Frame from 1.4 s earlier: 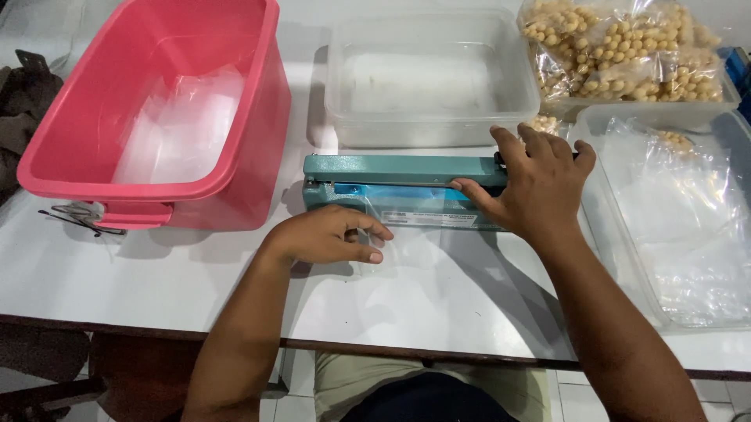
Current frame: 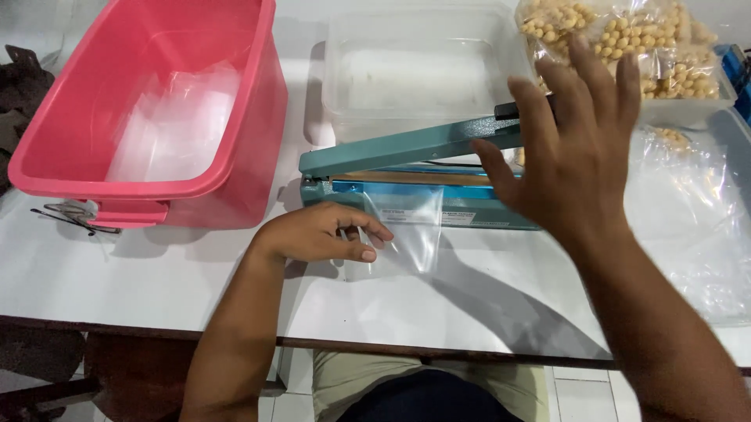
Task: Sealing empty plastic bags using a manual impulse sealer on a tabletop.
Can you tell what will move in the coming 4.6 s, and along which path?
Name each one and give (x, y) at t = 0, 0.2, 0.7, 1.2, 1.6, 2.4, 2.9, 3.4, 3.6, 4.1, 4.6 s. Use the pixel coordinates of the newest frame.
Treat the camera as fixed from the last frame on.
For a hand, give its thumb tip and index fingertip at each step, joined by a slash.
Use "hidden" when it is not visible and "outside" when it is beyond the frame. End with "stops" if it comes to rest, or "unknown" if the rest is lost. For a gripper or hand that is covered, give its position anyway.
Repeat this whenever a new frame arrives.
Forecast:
clear plastic bag: (401, 229) (403, 229) (407, 228) (408, 225) (407, 224) (414, 226) (425, 190) (446, 191) (449, 204) (445, 209) (444, 243)
left hand: (374, 256)/(390, 240) (370, 255)/(390, 238) (372, 249)/(386, 236) (370, 250)/(386, 236) (369, 249)/(386, 236) (391, 244)/(398, 234) (394, 212)/(399, 200) (412, 224)/(416, 212) (402, 212)/(386, 210) (392, 202)/(405, 223) (407, 213)/(405, 221)
right hand: (477, 139)/(519, 89) (484, 202)/(500, 186) (447, 239)/(444, 208) (444, 234)/(447, 197) (441, 235)/(446, 194) (468, 260)/(469, 214) (466, 207)/(473, 188) (486, 215)/(489, 197) (489, 211)/(493, 206) (487, 215)/(490, 225) (485, 214)/(486, 221)

